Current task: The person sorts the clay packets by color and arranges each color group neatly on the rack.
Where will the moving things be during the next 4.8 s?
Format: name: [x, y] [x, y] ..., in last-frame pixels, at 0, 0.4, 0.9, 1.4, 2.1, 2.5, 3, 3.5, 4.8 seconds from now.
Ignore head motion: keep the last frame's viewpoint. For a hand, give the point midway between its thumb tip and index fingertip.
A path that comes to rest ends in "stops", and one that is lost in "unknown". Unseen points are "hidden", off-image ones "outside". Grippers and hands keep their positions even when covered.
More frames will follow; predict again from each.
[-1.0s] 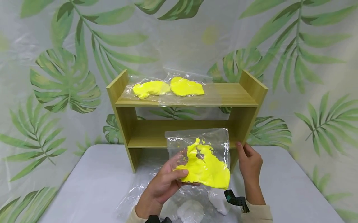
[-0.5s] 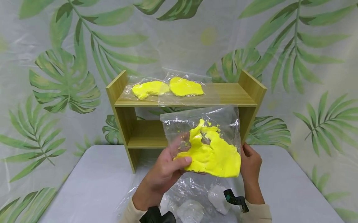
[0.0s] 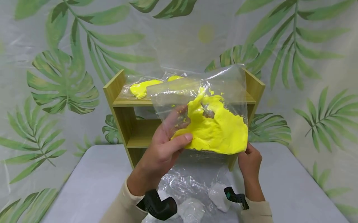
yellow clay in clear bag: [209, 123] [218, 99] [225, 79] [223, 74] [222, 85] [224, 86] [221, 87] [216, 87] [220, 87]
left hand: [195, 121] [199, 93] [214, 69] [218, 64] [213, 77] [214, 84] [207, 86] [198, 85] [198, 80]

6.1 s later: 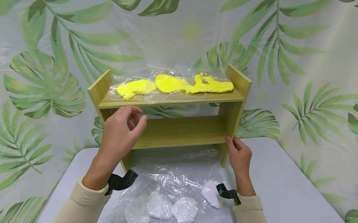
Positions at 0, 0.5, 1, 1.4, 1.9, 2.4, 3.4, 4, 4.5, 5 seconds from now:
left hand: [146, 116] [134, 151] [129, 168] [127, 172] [123, 173] [126, 183] [131, 202] [137, 197] [135, 199] [138, 196]

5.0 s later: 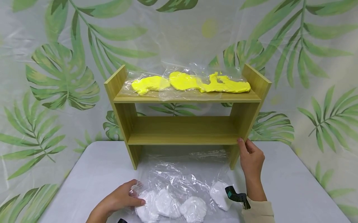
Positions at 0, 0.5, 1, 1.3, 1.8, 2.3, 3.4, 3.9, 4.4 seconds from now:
round white clay in clear bag: [148, 207] [149, 205] [145, 201] [143, 199] [142, 198] [148, 198] [163, 193] [165, 167] [158, 157]
left hand: [146, 192] [149, 191] [142, 185] [139, 183] [136, 182] [139, 182] [154, 177] [156, 158] [152, 148]

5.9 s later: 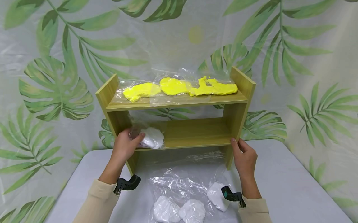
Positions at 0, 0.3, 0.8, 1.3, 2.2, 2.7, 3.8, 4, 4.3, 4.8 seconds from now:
left hand: [142, 130] [142, 132] [140, 129] [147, 135] [146, 162] [150, 177] [156, 200] [158, 203] [160, 205] [160, 208]

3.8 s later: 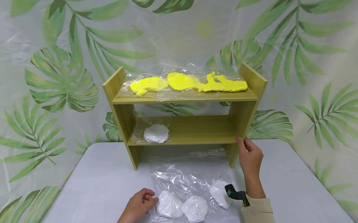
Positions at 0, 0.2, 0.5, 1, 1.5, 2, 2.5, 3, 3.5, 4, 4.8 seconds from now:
oval white clay in clear bag: [169, 204] [169, 204] [170, 205] [169, 206] [169, 207] [166, 207] [164, 206] [163, 204] [160, 201] [155, 199] [153, 193]
left hand: [159, 195] [161, 198] [163, 201] [163, 203] [162, 204] [160, 202] [160, 199] [162, 195] [159, 192] [155, 188] [151, 181]

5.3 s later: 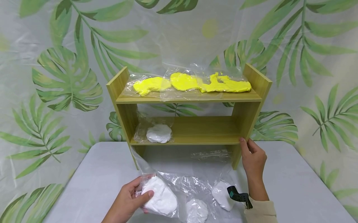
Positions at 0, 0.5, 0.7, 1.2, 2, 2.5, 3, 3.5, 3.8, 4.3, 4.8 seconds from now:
oval white clay in clear bag: [159, 196] [167, 201] [172, 201] [183, 194] [191, 176] [189, 158] [184, 150] [182, 138] [184, 135] [181, 138] [180, 139]
left hand: [157, 183] [164, 187] [169, 186] [180, 178] [186, 163] [185, 148] [183, 140] [178, 130] [179, 126] [176, 130] [173, 131]

